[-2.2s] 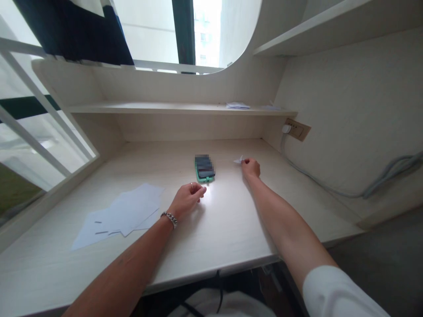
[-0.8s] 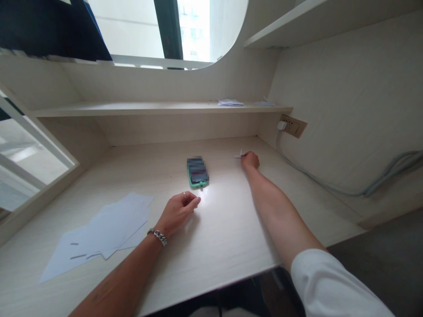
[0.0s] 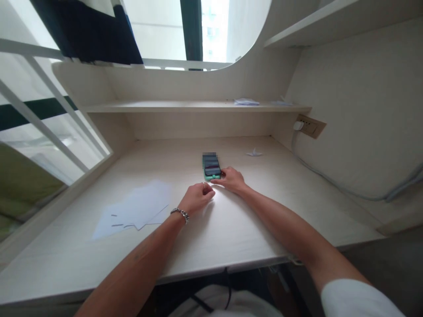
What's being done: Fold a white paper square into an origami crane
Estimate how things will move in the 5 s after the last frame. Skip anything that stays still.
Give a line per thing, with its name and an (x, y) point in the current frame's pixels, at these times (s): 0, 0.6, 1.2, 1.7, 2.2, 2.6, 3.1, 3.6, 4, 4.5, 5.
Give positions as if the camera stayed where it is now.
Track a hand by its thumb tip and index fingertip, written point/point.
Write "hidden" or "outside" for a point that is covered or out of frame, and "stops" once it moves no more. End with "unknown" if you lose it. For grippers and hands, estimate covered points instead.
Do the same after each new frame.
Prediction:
white paper square: hidden hidden (128, 205) (129, 203) (126, 194) (173, 188) (215, 189) (216, 187) (214, 185) (215, 182) (216, 187)
smartphone in green case: (211, 166) (205, 160) stops
left hand: (213, 192)/(213, 196) (138, 203)/(131, 204) (132, 208)/(119, 206) (114, 205)/(112, 207) (107, 198)/(105, 197) (157, 184)/(157, 185) (205, 181)/(202, 184) (208, 183)/(200, 192) (206, 181)/(201, 188) (200, 176)/(199, 178) (197, 181)/(195, 177)
right hand: (212, 180)/(220, 176) (204, 172)/(212, 171) (210, 174)/(213, 172) (212, 173)/(213, 174) (213, 173)/(213, 174) (207, 171)/(205, 178) (217, 178)/(219, 182) (219, 176)/(221, 179) (217, 174)/(217, 173) (220, 174)/(220, 173) (222, 179)/(222, 174)

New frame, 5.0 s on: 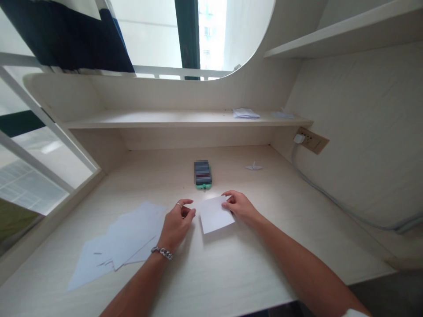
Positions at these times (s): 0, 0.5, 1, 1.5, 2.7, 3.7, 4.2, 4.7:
white paper square: (216, 214) (218, 227) (217, 239) (219, 250) (218, 242) stops
left hand: (195, 210)/(193, 203) (210, 240)/(215, 239) (209, 257)/(215, 253) (210, 248)/(210, 251) (208, 237)/(201, 238) (208, 236)/(202, 238) (208, 237)/(201, 238) (209, 236)/(203, 242)
right hand: (223, 205)/(222, 197) (226, 218)/(224, 204) (232, 248)/(225, 248) (230, 244)/(230, 242) (230, 236)/(237, 240) stops

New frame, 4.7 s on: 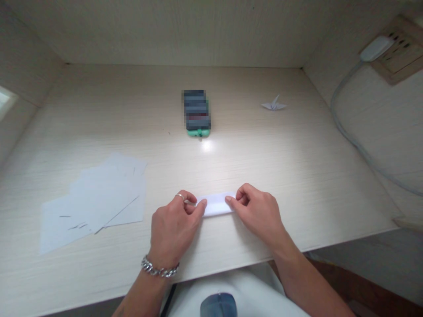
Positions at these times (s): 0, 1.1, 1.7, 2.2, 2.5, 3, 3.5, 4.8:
white paper square: (215, 204) (210, 207) (211, 210) (219, 215) (219, 221) (211, 228) (224, 218) (208, 196)
left hand: (203, 201)/(195, 205) (204, 205)/(199, 206) (201, 239)/(211, 218) (217, 251)/(219, 224) (214, 253)/(218, 226) (196, 258)/(197, 236) (205, 231)/(205, 233) (204, 190)/(200, 189)
right hand: (230, 198)/(238, 203) (220, 215)/(210, 211) (206, 237)/(203, 214) (239, 244)/(237, 214) (215, 261)/(213, 228) (203, 270)/(205, 235) (239, 246)/(236, 223) (215, 188)/(215, 189)

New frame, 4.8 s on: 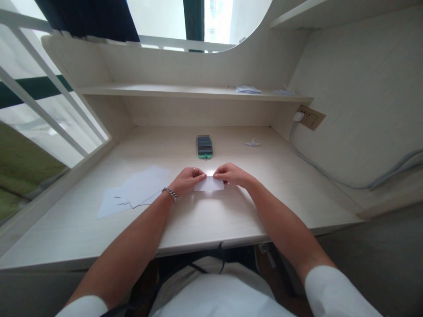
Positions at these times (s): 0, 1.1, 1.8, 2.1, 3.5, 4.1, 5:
white paper square: (210, 184) (207, 187) (217, 180) (211, 182) (203, 181) stops
left hand: (207, 177)/(205, 181) (206, 178)/(204, 183) (201, 179)/(200, 183) (206, 180)/(207, 175) (206, 174)/(205, 172) stops
right hand: (214, 178)/(214, 181) (211, 179)/(212, 182) (220, 173)/(221, 175) (215, 176)/(216, 178) (210, 173)/(211, 173) (213, 173)/(210, 170) (212, 172)/(209, 168)

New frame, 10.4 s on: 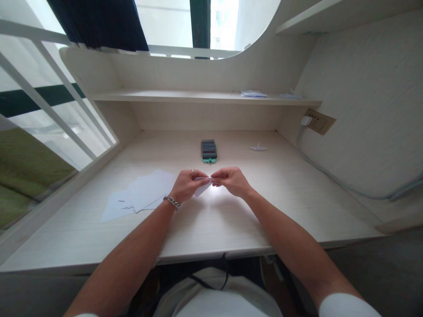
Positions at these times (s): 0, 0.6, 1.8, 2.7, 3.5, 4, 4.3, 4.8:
left hand: (211, 180)/(208, 179) (211, 179)/(209, 181) (212, 179)/(209, 183) (206, 173)/(202, 177) (210, 181)/(209, 183) (204, 173)/(200, 176) (207, 176)/(204, 179) (207, 183)/(207, 187)
right hand: (210, 181)/(211, 178) (210, 179)/(212, 180) (210, 180)/(212, 181) (213, 175)/(216, 179) (215, 182)/(214, 185) (220, 176)/(221, 178) stops

